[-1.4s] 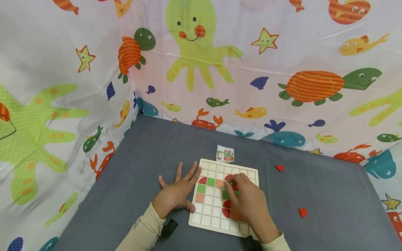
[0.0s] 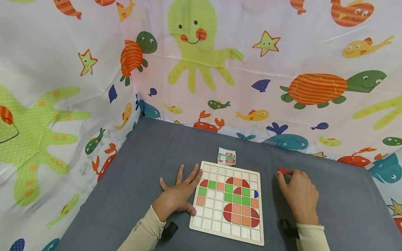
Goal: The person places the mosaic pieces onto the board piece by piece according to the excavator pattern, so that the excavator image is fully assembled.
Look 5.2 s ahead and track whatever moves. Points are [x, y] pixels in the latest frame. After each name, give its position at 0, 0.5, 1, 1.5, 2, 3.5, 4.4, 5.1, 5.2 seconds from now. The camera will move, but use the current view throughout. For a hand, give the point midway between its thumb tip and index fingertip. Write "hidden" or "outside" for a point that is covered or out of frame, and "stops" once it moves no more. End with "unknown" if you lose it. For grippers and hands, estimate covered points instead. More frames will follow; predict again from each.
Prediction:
red quarter-circle mosaic piece: [282, 171] [279, 169] [272, 168] [268, 169] [236, 179] [201, 210] stops
right hand: [284, 173] [279, 171] [273, 169] [268, 171] [238, 182] [202, 212] [202, 211] [229, 200] [240, 199]

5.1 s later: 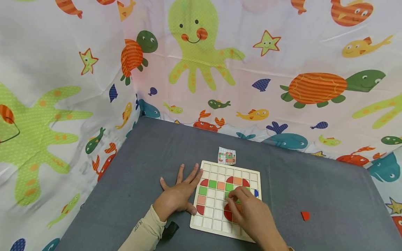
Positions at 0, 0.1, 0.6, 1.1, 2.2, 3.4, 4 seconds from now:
red quarter-circle mosaic piece: [305, 216] [305, 216] [305, 216] [306, 216] [284, 208] [211, 210] [209, 210]
right hand: [230, 199] [241, 198] [284, 202] [303, 210] [282, 207] [211, 210] [208, 212]

